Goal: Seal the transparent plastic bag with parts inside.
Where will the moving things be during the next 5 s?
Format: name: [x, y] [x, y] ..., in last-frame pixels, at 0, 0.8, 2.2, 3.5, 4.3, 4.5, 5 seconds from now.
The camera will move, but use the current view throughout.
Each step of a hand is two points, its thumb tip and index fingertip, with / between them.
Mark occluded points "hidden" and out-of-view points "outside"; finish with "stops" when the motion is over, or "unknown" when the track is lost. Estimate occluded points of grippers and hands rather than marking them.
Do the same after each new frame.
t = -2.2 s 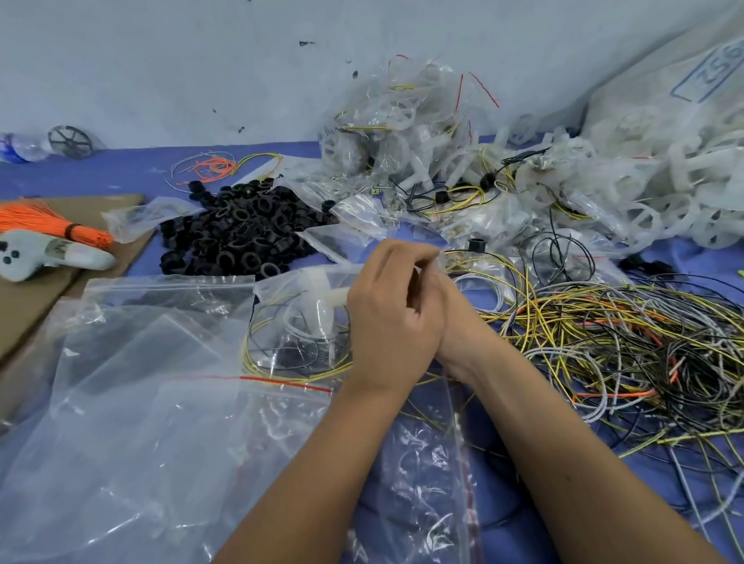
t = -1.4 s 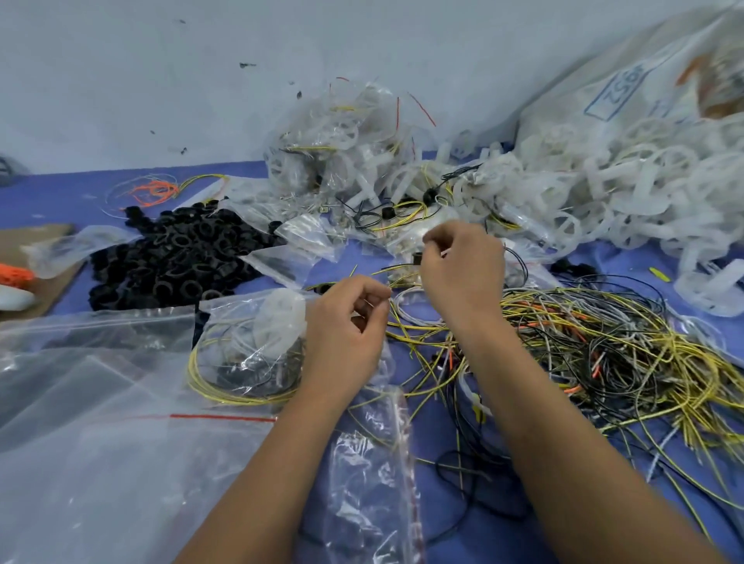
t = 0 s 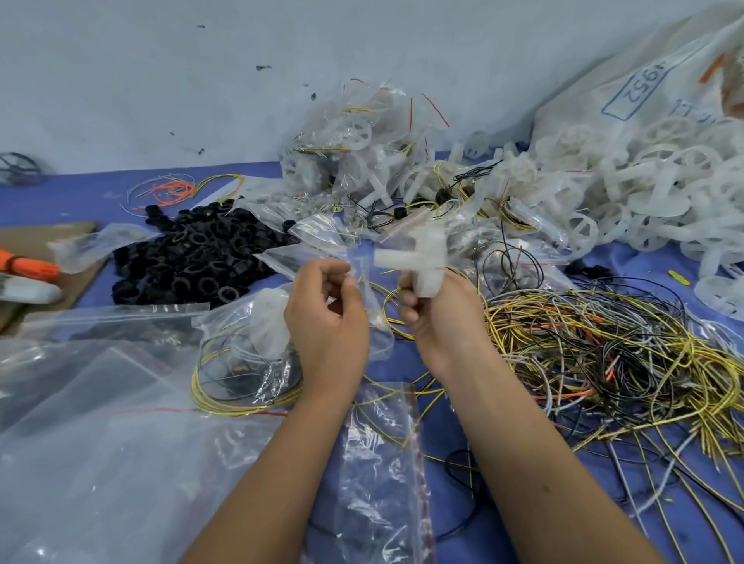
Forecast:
clear zip bag with wheels and coiled wires: [262, 347] [259, 349] [256, 327] [372, 347] [390, 383] [386, 381] [384, 385]
white plastic wheel with shaft: [425, 259] hidden hidden [398, 331] [417, 376] [411, 382] [413, 381]
left hand: [346, 278]/[349, 272] [368, 281]/[374, 275] [314, 258]/[312, 256] [339, 274]/[369, 291] [336, 279]/[372, 298] [332, 273]/[330, 271] [321, 267]/[335, 281]
right hand: [415, 277]/[409, 267] [366, 297]/[359, 293] [411, 289]/[383, 281] [392, 279]/[393, 290] [396, 284]/[388, 280] [399, 271]/[401, 286] [411, 256]/[400, 277]

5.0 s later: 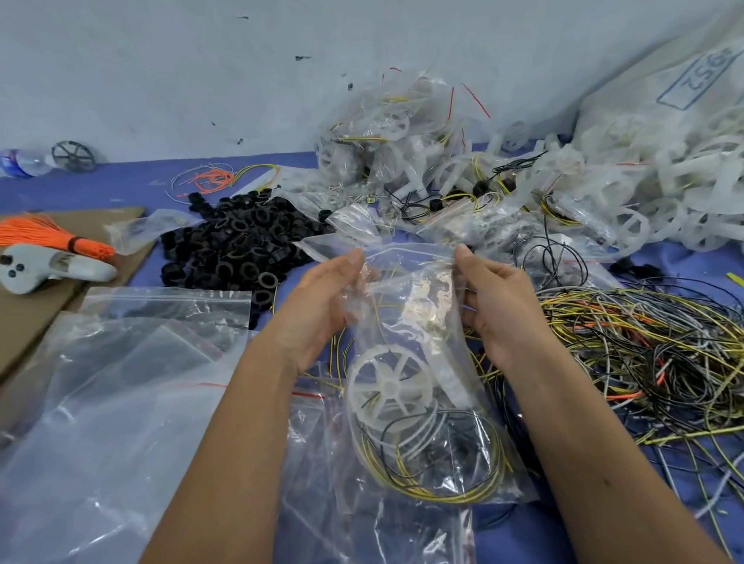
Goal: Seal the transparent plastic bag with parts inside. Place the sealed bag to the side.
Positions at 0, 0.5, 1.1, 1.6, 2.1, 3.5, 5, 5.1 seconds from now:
clear zip bag with wheels and coiled wires: [421, 374] [418, 377] [410, 374] [414, 374] [421, 376] [416, 395] [420, 391] [421, 391]
white plastic wheel with shaft: [451, 372] [449, 371] [434, 367] [439, 366] [446, 371] [439, 368] stops
left hand: [363, 254]/[374, 269] [353, 235]/[389, 275] [336, 233]/[331, 282] [332, 250]/[322, 284] [355, 287]/[337, 286] [401, 291]/[394, 294] [391, 285]/[391, 286] [390, 286]/[391, 290]
right hand: [453, 246]/[439, 268] [456, 252]/[438, 275] [442, 259]/[435, 276] [453, 253]/[448, 263] [468, 248]/[460, 262] [404, 287]/[403, 288] [413, 270]/[414, 274] [412, 271]/[412, 275]

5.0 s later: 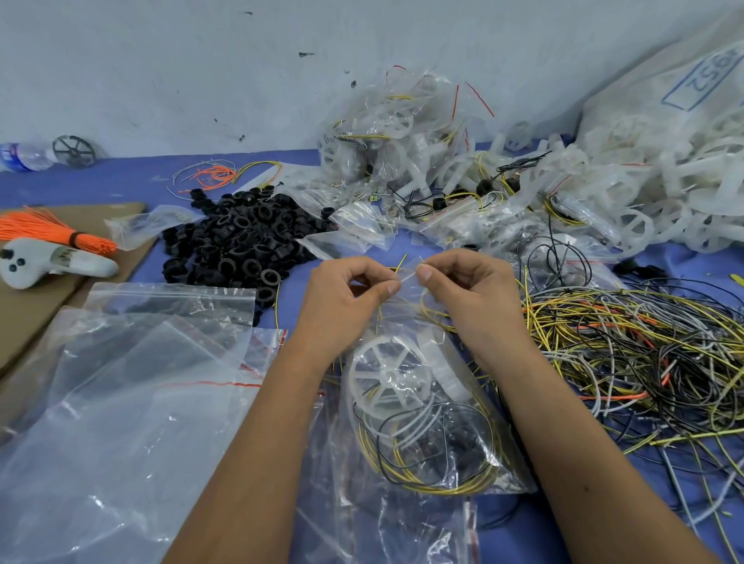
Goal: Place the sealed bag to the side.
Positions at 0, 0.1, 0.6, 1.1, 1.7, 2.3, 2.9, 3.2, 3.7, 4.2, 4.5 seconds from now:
clear zip bag with wheels and coiled wires: [424, 390] [424, 390] [425, 391] [426, 389] [425, 385] [425, 379] [426, 375] [424, 370] [431, 368] stops
left hand: [396, 283]/[396, 284] [394, 284]/[395, 288] [402, 286]/[399, 289] [393, 285]/[392, 289] [387, 287]/[387, 292] [380, 285]/[381, 291] [369, 279]/[371, 282] [361, 268]/[365, 284] [353, 276]/[351, 284] [358, 267]/[358, 279] [364, 270]/[361, 283]
right hand: [418, 268]/[419, 272] [417, 269]/[417, 273] [409, 278]/[411, 286] [416, 270]/[419, 278] [426, 265]/[427, 274] [440, 258]/[441, 271] [448, 257]/[450, 264] [458, 255]/[458, 259] [467, 254]/[468, 261] [465, 254]/[463, 260] [461, 254]/[459, 260]

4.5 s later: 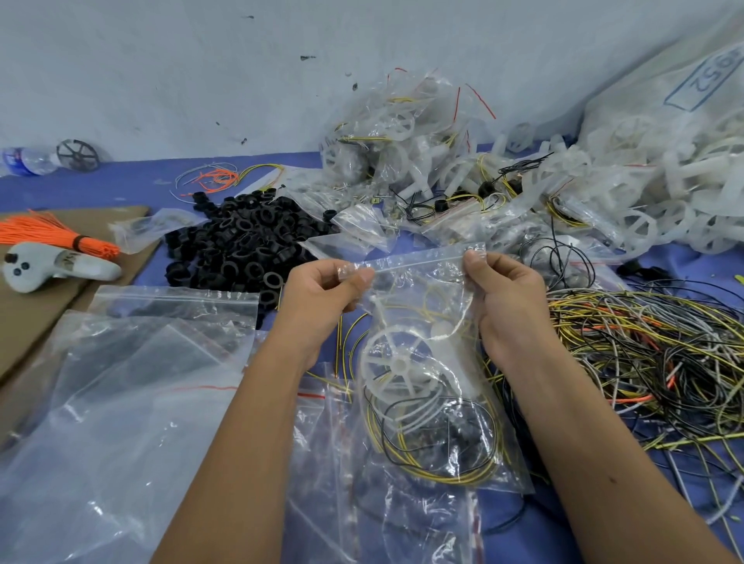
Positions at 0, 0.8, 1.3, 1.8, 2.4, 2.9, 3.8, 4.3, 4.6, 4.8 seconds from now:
clear zip bag with wheels and coiled wires: [432, 370] [428, 374] [427, 377] [427, 379] [427, 385] [430, 376] [430, 360] [420, 294] [401, 104] [378, 102]
left hand: [366, 272]/[363, 285] [380, 285]/[376, 292] [380, 287]/[381, 291] [393, 290]/[389, 281] [399, 291]/[395, 296] [382, 293]/[381, 298] [350, 261]/[345, 275] [334, 227]/[379, 257] [324, 208]/[372, 226] [330, 162]/[372, 179]
right hand: [463, 257]/[461, 263] [445, 262]/[446, 274] [428, 266]/[430, 277] [427, 267]/[427, 276] [409, 280]/[412, 287] [443, 263]/[445, 273] [479, 233]/[444, 269] [433, 256]/[428, 271] [439, 61]/[428, 104] [414, 62]/[406, 98]

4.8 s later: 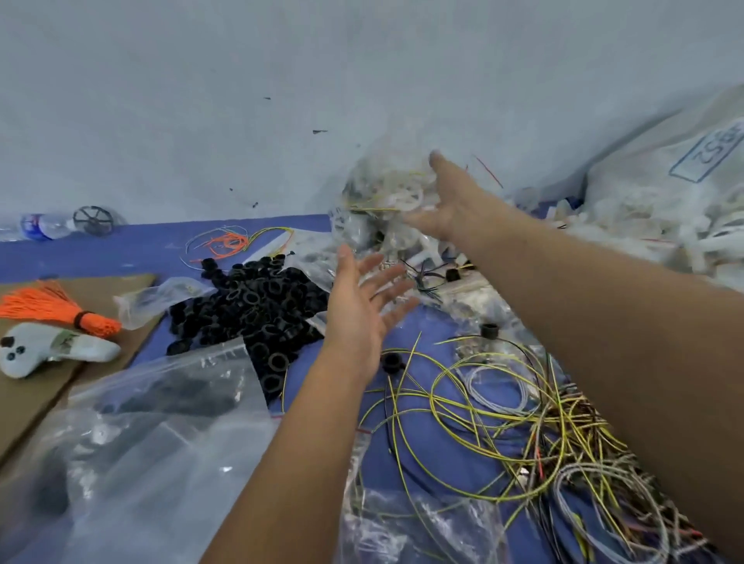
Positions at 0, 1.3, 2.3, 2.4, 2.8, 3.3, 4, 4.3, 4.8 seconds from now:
clear bag with red zip strip: hidden [353, 451] [387, 380] [402, 357] [403, 346] [377, 351] [369, 354] [371, 387] [351, 414]
left hand: [343, 249]/[385, 261] [352, 330]/[358, 348] [351, 359]/[344, 374] [349, 342]/[344, 362] [348, 343]/[339, 355] [308, 299]/[320, 326] [273, 305]/[279, 362] [326, 293]/[302, 346] [293, 374]/[322, 390]
right hand: [425, 149]/[416, 178] [425, 388]/[426, 400] [464, 364]/[483, 363] [459, 357]/[498, 354] [422, 402]/[430, 397] [385, 419]/[394, 427] [407, 414]/[411, 392] [384, 492]/[382, 475] [557, 419]/[497, 415]

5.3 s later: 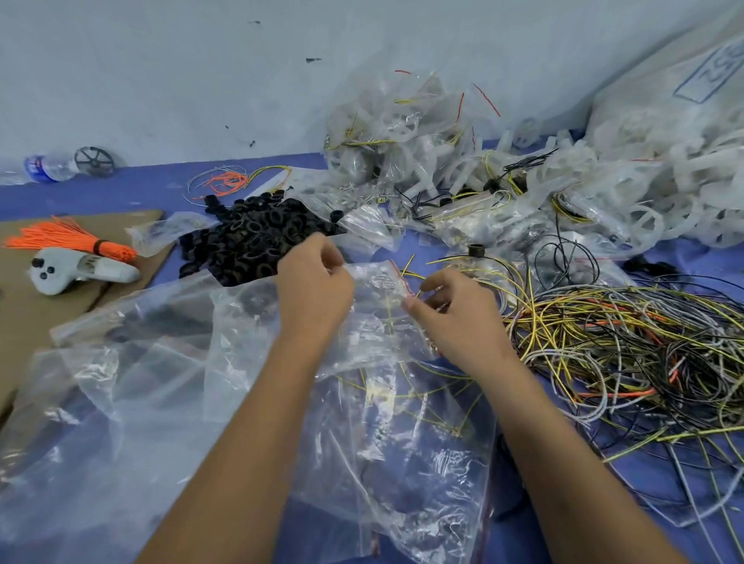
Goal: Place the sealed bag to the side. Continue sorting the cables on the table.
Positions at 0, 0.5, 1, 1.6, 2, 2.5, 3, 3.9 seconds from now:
clear bag with red zip strip: [331, 331] [283, 341] [267, 350] [311, 338] [312, 343] [324, 347] [280, 346] [285, 307]
left hand: [328, 275]/[341, 267] [329, 280]/[328, 303] [375, 272]/[339, 299] [287, 286]/[279, 285] [283, 302]/[286, 299] [301, 247]/[291, 269] [366, 295]/[350, 304] [381, 264]/[378, 292]
right hand: [406, 298]/[421, 292] [396, 307]/[384, 294] [355, 346]/[358, 313] [378, 282]/[363, 271] [337, 262]/[306, 249] [329, 274]/[338, 277] [396, 279]/[384, 275] [374, 336]/[361, 333]

